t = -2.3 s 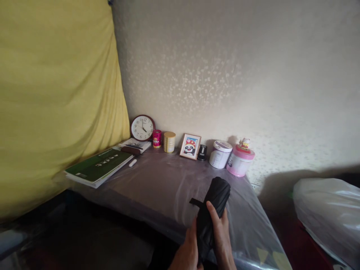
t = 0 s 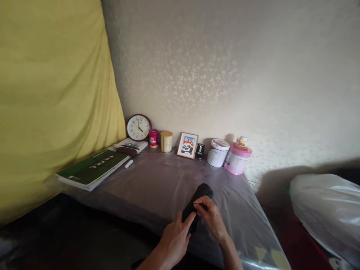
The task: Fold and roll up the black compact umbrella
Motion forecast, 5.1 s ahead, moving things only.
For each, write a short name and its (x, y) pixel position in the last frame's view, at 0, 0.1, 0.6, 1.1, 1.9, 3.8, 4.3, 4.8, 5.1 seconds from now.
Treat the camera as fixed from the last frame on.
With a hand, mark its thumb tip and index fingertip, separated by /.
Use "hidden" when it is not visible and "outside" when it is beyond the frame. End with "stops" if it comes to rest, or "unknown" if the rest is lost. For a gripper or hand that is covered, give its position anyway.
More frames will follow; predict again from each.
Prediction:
black compact umbrella: (196, 205) (196, 207) (192, 208) (193, 208) (186, 205) (197, 200) (208, 211) (208, 211) (211, 212)
left hand: (185, 234)/(194, 212) (185, 234)/(192, 211) (180, 241)/(184, 209) (172, 245)/(183, 209) (162, 217)/(166, 197) (187, 230)/(187, 212) (185, 230)/(192, 205) (188, 231)/(190, 206) (190, 235)/(194, 204)
right hand: (195, 204)/(194, 206) (193, 203)/(191, 204) (193, 199)/(190, 195) (188, 202)/(185, 197) (224, 211)/(221, 207) (214, 214)/(212, 210) (236, 234)/(233, 238) (244, 238)/(241, 237) (246, 212)/(242, 209)

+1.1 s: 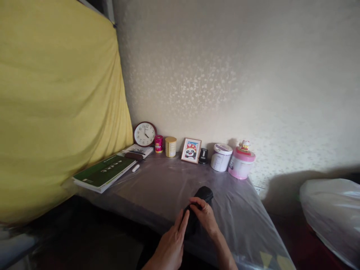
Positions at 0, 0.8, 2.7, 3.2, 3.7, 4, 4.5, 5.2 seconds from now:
black compact umbrella: (196, 210) (189, 208) (200, 203) (211, 214) (211, 214) (214, 215) (215, 214) (211, 215)
left hand: (176, 246)/(187, 211) (167, 218)/(170, 199) (190, 232)/(191, 215) (189, 232)/(196, 208) (192, 232)/(193, 209) (194, 237)/(197, 207) (193, 246)/(200, 211) (195, 241)/(197, 219)
right hand: (191, 204)/(189, 199) (227, 213)/(224, 211) (217, 217)/(215, 214) (239, 238)/(237, 242) (248, 241)/(245, 241) (248, 215)/(245, 212) (222, 200)/(224, 199) (199, 195)/(196, 197)

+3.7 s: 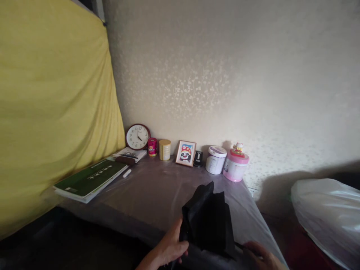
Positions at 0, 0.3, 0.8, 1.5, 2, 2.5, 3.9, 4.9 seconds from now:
left hand: (186, 243)/(188, 216) (188, 248)/(192, 214) (188, 259)/(195, 219) (190, 252)/(192, 227) (190, 246)/(201, 222) (187, 249)/(197, 221) (193, 261)/(197, 221) (191, 253)/(200, 221)
right hand: (244, 249)/(242, 249) (244, 221)/(240, 217) (217, 206)/(220, 204) (194, 201)/(191, 203) (196, 206)/(192, 209) (204, 189)/(200, 188) unknown

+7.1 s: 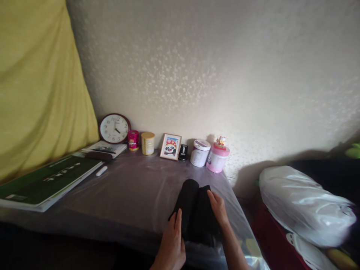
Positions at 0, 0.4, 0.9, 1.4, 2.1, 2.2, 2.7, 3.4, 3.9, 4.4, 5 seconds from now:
black compact umbrella: (193, 213) (191, 212) (189, 213) (189, 211) (191, 212) (190, 212) (191, 212) (189, 210) (186, 208) (187, 211) (187, 211)
left hand: (177, 241)/(180, 210) (177, 243)/(180, 212) (176, 242)/(175, 219) (175, 245)/(182, 212) (175, 243)/(178, 211) (175, 242)/(178, 210) (176, 241)/(177, 210) (178, 249)/(178, 211) (176, 244)/(177, 212) (178, 239)/(175, 215) (172, 247)/(181, 213)
right hand: (208, 191)/(207, 200) (191, 183)/(190, 184) (183, 192)/(180, 192) (179, 201)/(174, 202) (202, 187)/(201, 183) (210, 192)/(208, 191) (207, 195)/(205, 200) (196, 184)/(195, 184) (185, 187)/(183, 186) (180, 196)/(177, 195) (180, 200)/(175, 199)

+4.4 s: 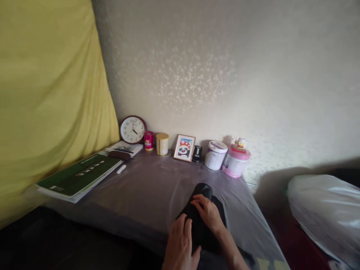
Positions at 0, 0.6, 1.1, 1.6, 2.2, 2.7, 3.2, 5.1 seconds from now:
left hand: (193, 247)/(190, 220) (187, 255)/(196, 219) (183, 238)/(189, 220) (181, 253)/(187, 217) (187, 238)/(187, 208) unknown
right hand: (195, 201)/(192, 199) (196, 206)/(190, 204) (199, 193)/(192, 191) (214, 194)/(210, 192) (233, 218)/(227, 216) unknown

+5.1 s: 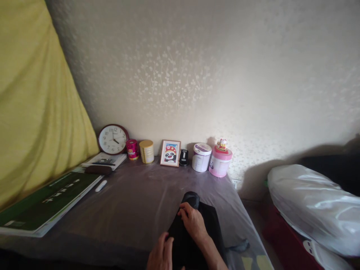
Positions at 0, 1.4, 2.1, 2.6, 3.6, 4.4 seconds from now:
left hand: (174, 267)/(173, 238) (170, 266)/(179, 228) (173, 269)/(177, 227) outside/(175, 227) (178, 259)/(182, 230) outside/(177, 228)
right hand: (183, 209)/(178, 208) (191, 193)/(188, 191) (212, 218)/(212, 216) unknown

